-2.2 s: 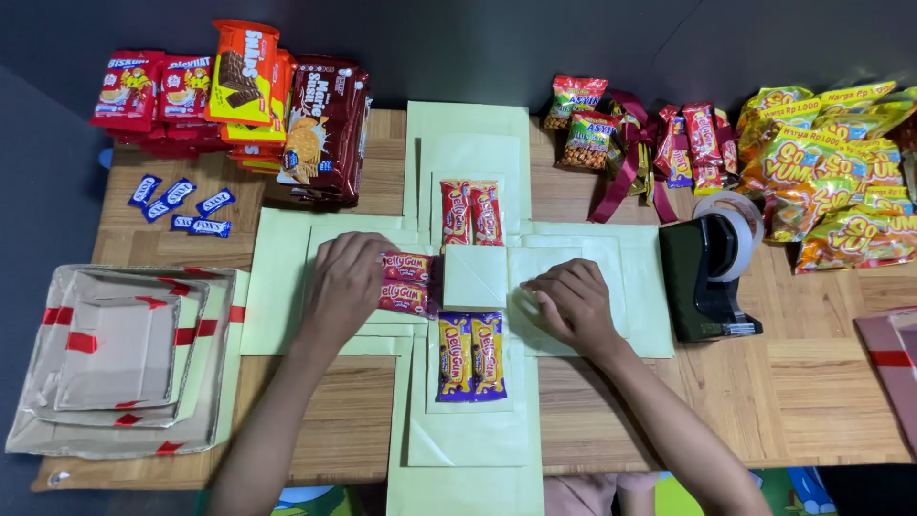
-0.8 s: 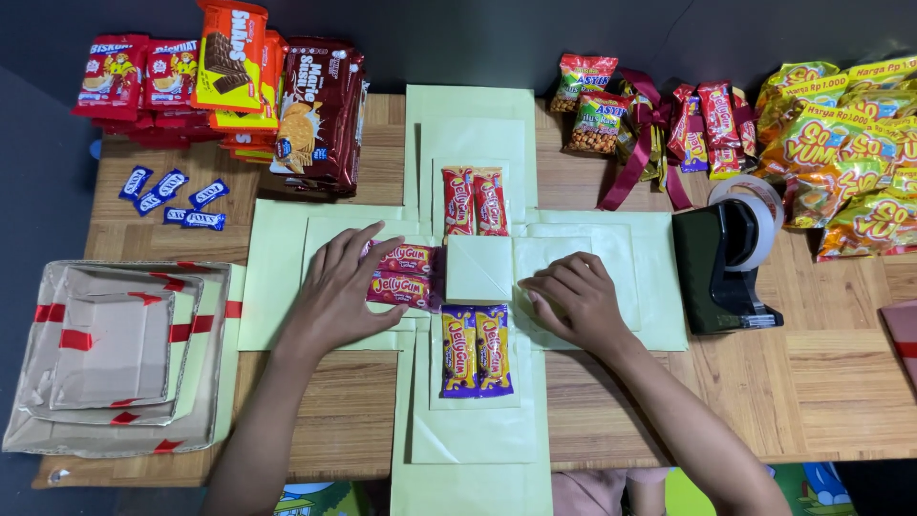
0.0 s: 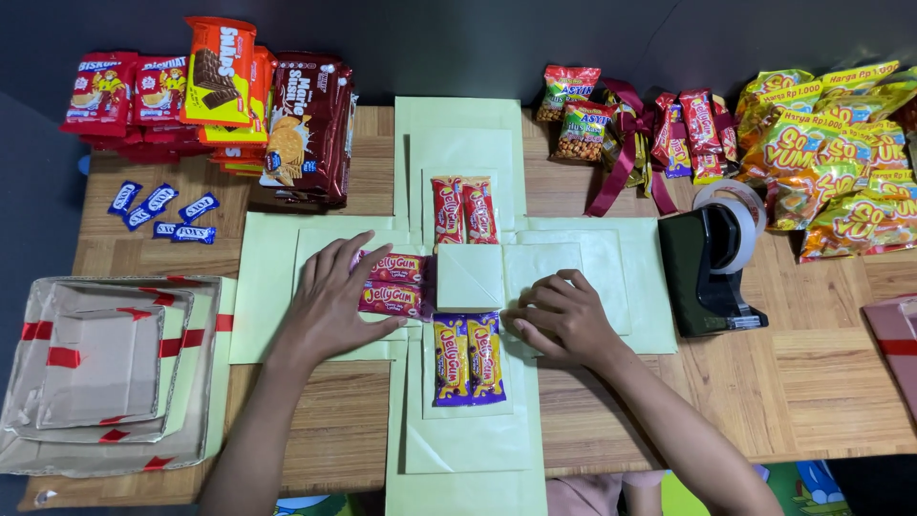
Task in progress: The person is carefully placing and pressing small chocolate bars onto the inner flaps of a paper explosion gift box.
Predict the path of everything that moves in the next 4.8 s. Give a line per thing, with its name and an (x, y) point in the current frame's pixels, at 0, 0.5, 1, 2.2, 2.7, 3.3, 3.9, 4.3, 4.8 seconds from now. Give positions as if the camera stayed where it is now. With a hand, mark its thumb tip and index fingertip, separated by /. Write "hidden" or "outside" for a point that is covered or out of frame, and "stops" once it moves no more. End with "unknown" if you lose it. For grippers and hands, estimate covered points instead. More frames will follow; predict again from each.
left hand: (400, 323)/(388, 249) (403, 323)/(388, 251) (432, 349)/(435, 332) (435, 348)/(418, 347) (441, 359)/(420, 357) (433, 346)/(421, 344) (433, 346)/(411, 347) (432, 346)/(412, 349) (430, 347)/(421, 349)
right hand: (513, 318)/(519, 320) (511, 330)/(519, 333) (511, 341)/(526, 349) (507, 334)/(523, 344) (505, 351)/(525, 357) (503, 343)/(519, 349) (498, 361)/(513, 361) (518, 344)/(525, 346) (509, 340)/(520, 345)

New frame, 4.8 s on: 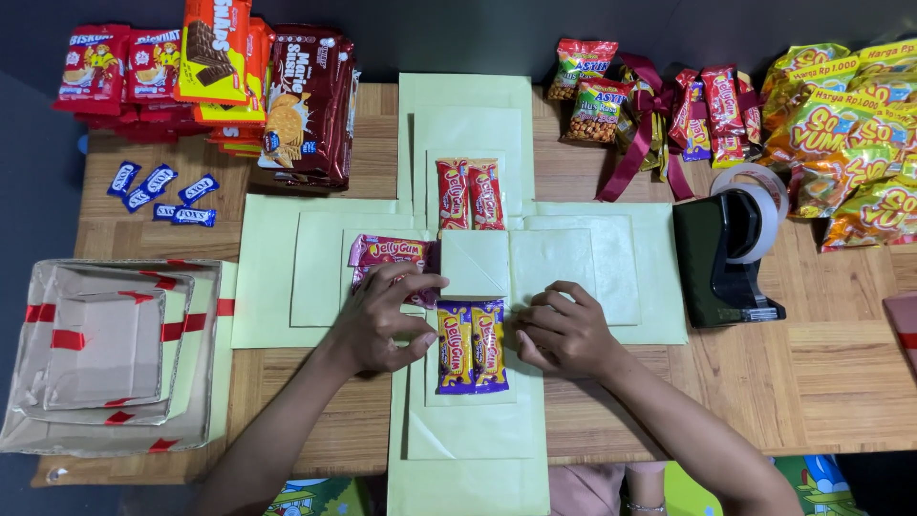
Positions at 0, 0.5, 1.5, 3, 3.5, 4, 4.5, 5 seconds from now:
red Jelly Gum bar: (721, 102) (721, 102) (721, 102) (727, 74) (715, 87) (724, 44) (535, 266) (543, 257)
left hand: (433, 335)/(424, 337) (437, 344)/(432, 341) (575, 356)/(574, 350) (571, 357)/(570, 350) (569, 355)/(568, 348) (568, 355)/(564, 348) (567, 348)/(567, 335) (561, 332)/(576, 282)
right hand: (515, 330)/(525, 335) (514, 337)/(528, 341) (707, 187)/(709, 199) (732, 86)/(755, 71) (701, 115)/(733, 96) (730, 54)/(741, 66) (565, 280)/(530, 240) (586, 279)/(567, 256)

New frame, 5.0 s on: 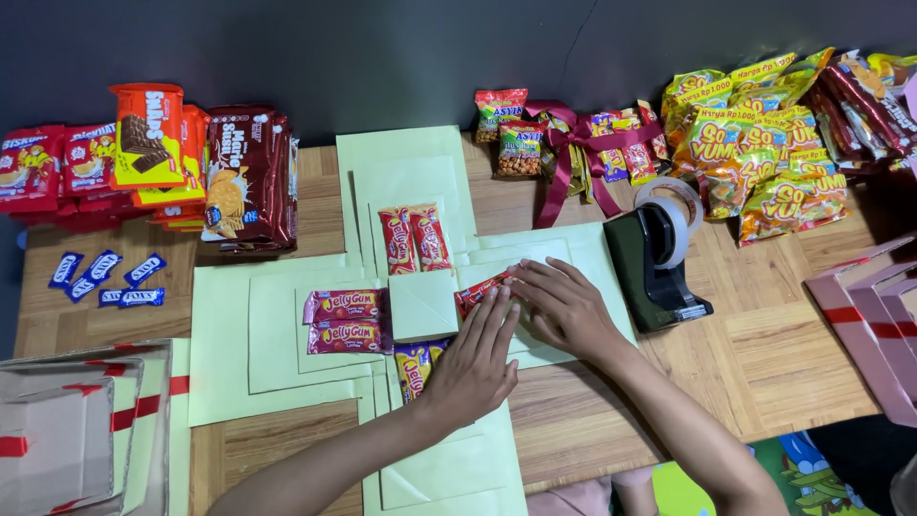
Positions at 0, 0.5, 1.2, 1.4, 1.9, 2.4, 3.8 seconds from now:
red Jelly Gum bar: hidden hidden (498, 302) (501, 308) (510, 325) stops
left hand: (513, 359)/(518, 309) (516, 361)/(513, 311) (516, 361)/(513, 329) (519, 366)/(520, 343) (518, 358)/(522, 310) (520, 363)/(518, 307) (475, 297)/(458, 256)
right hand: (530, 304)/(509, 285) (530, 310)/(509, 293) (530, 300)/(511, 297) (534, 302)/(518, 303) (517, 320)/(497, 284) (513, 326)/(495, 292) (508, 313)/(490, 283)

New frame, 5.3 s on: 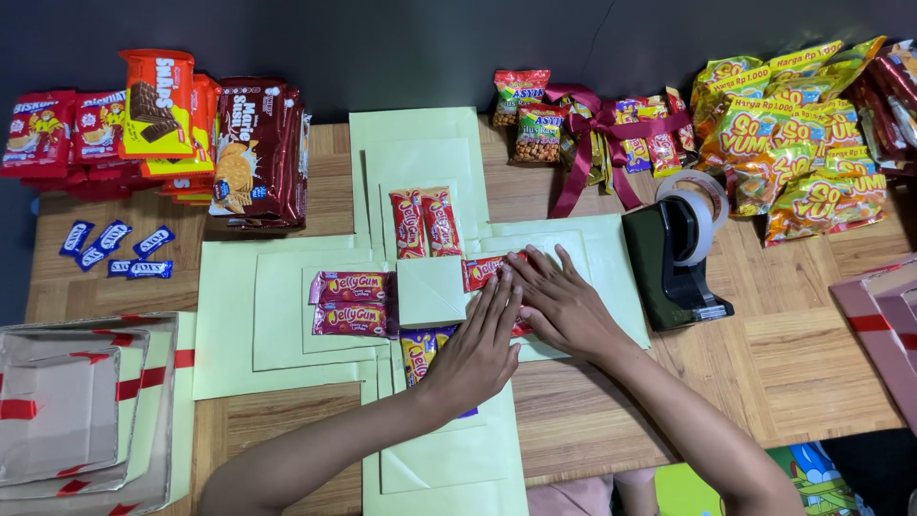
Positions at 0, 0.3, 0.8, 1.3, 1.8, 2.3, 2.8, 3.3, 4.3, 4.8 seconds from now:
red Jelly Gum bar: (524, 318) (532, 314) (521, 317) (521, 319) (503, 299) stops
left hand: (515, 341)/(520, 289) (512, 340)/(531, 308) (511, 335)/(519, 329) (535, 383)/(529, 381) (533, 380)/(524, 381) (536, 380)/(531, 377) (536, 379)/(531, 376) (532, 383)/(534, 375) (533, 385)/(523, 382) (533, 385)/(523, 382)
right hand: (519, 308)/(501, 271) (573, 285)/(534, 268) (525, 324)/(526, 313) (517, 333)/(516, 311) (496, 318)/(492, 300) (497, 330)/(476, 309) (500, 331)/(476, 311) (504, 321)/(484, 297) (512, 302)/(502, 286) (508, 304)/(497, 291)

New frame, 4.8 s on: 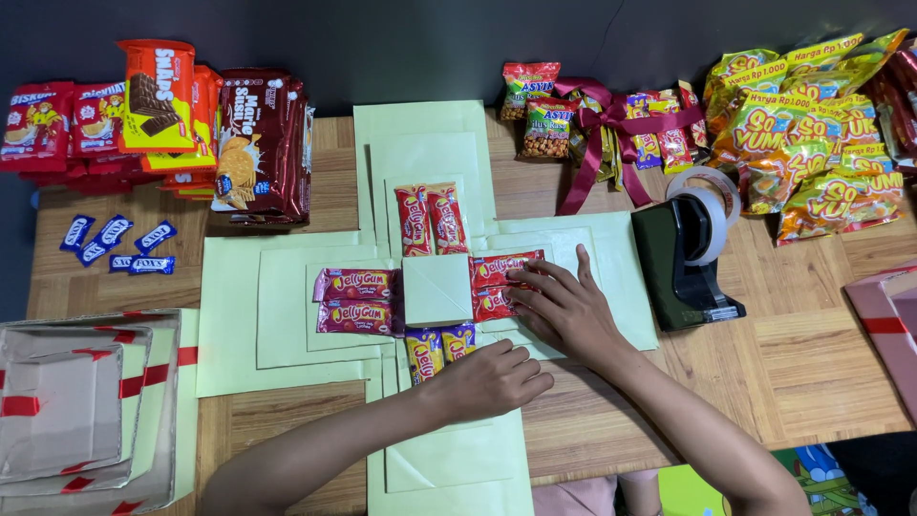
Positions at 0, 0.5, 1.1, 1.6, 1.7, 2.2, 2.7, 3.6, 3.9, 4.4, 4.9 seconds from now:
right hand: (516, 304)/(505, 291) (514, 309)/(504, 292) (518, 305)/(502, 290) (517, 305)/(501, 290) (517, 305)/(501, 291) (517, 304)/(501, 292) (517, 305)/(503, 292) (683, 261)/(664, 252) (752, 281)/(746, 278) (735, 289)/(723, 299) (749, 285)/(740, 298)

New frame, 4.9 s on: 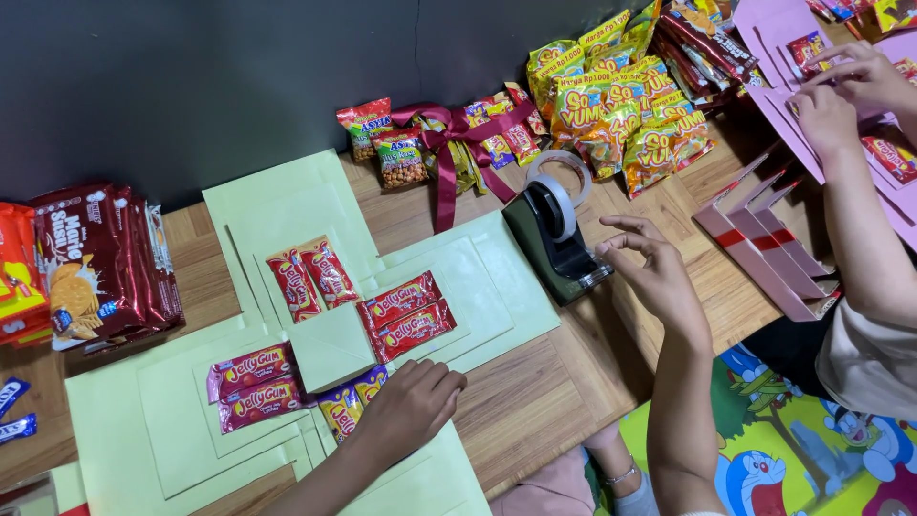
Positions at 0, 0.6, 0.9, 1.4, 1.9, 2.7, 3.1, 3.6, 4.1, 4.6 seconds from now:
piece of clear tape: hidden hidden (598, 266) (605, 278) (603, 280) (604, 280) (612, 307) (432, 340) (437, 346) (438, 347)
left hand: (456, 393)/(458, 389) (456, 391)/(459, 388) (456, 392)/(459, 388) (456, 390)/(458, 388) (455, 390)/(459, 388) (457, 391)/(458, 388) (456, 390)/(458, 384) (430, 365)/(439, 339) (431, 359)/(436, 371) (434, 365)/(435, 376)
right hand: (599, 247)/(598, 260) (599, 256)/(599, 269) (604, 264)/(600, 271) (614, 278)/(611, 295) (611, 282)/(608, 298) (603, 285)/(605, 297) (644, 314)/(614, 315) (455, 332)/(433, 341) (458, 344)/(439, 342) (451, 346)/(439, 327)

